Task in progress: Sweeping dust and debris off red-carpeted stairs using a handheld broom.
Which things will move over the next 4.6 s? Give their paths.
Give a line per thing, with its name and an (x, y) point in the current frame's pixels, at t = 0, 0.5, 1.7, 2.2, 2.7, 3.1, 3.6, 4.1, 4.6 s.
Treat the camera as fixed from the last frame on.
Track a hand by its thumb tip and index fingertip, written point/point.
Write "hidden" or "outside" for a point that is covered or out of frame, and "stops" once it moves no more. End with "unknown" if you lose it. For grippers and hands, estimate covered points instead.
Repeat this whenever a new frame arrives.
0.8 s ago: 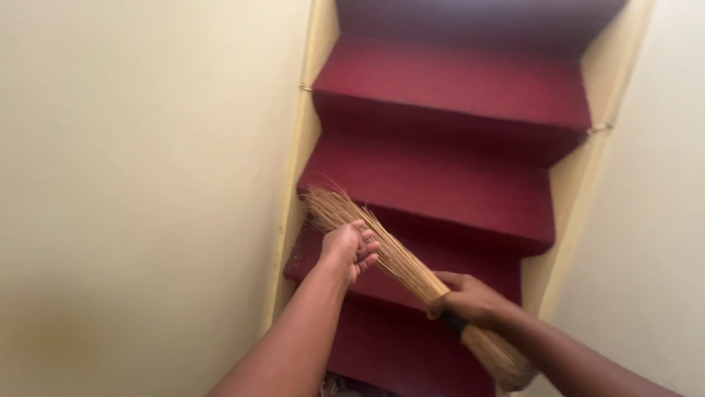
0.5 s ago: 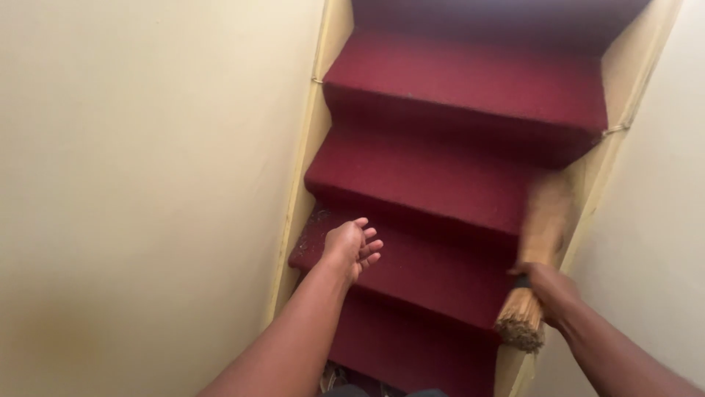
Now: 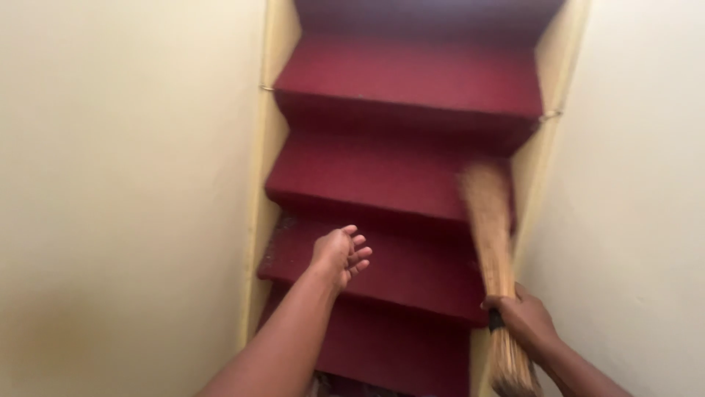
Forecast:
straw hand broom: (497, 276) (484, 255) (359, 246) (407, 181) (355, 242) (353, 130) (404, 247) (390, 183) (435, 105)
left hand: (346, 254)/(352, 227) (365, 255)/(375, 230) (310, 247)/(317, 224) (279, 239)/(284, 220) (295, 235)/(298, 212) (299, 233)/(301, 209) (306, 230)/(307, 207) (307, 232)/(310, 209) (288, 229)/(293, 208)
right hand: (489, 303)/(494, 294) (474, 273)/(478, 283) (360, 268)/(363, 249) (379, 188)/(381, 189) (363, 270)/(358, 240) (347, 160)/(355, 126) (434, 294)/(428, 253) (391, 210)/(394, 186) (404, 126)/(413, 129)

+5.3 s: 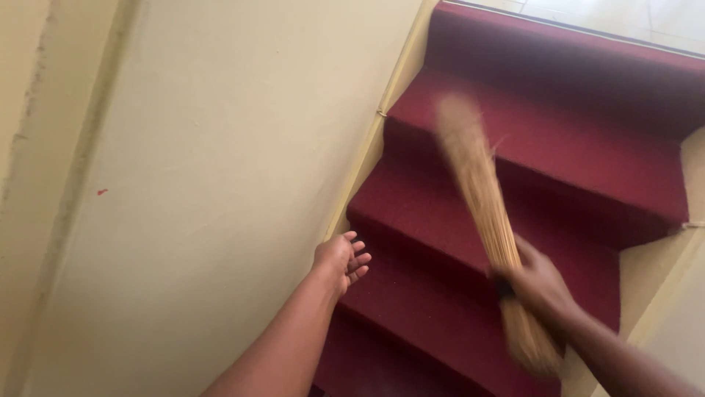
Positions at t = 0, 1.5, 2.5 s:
straw hand broom: (496, 234) (449, 259) (442, 299)
left hand: (350, 260)/(354, 233) (361, 283)/(370, 272) (369, 286)/(381, 268)
right hand: (489, 265)/(496, 241) (446, 309)/(469, 264) (434, 352)/(468, 302)

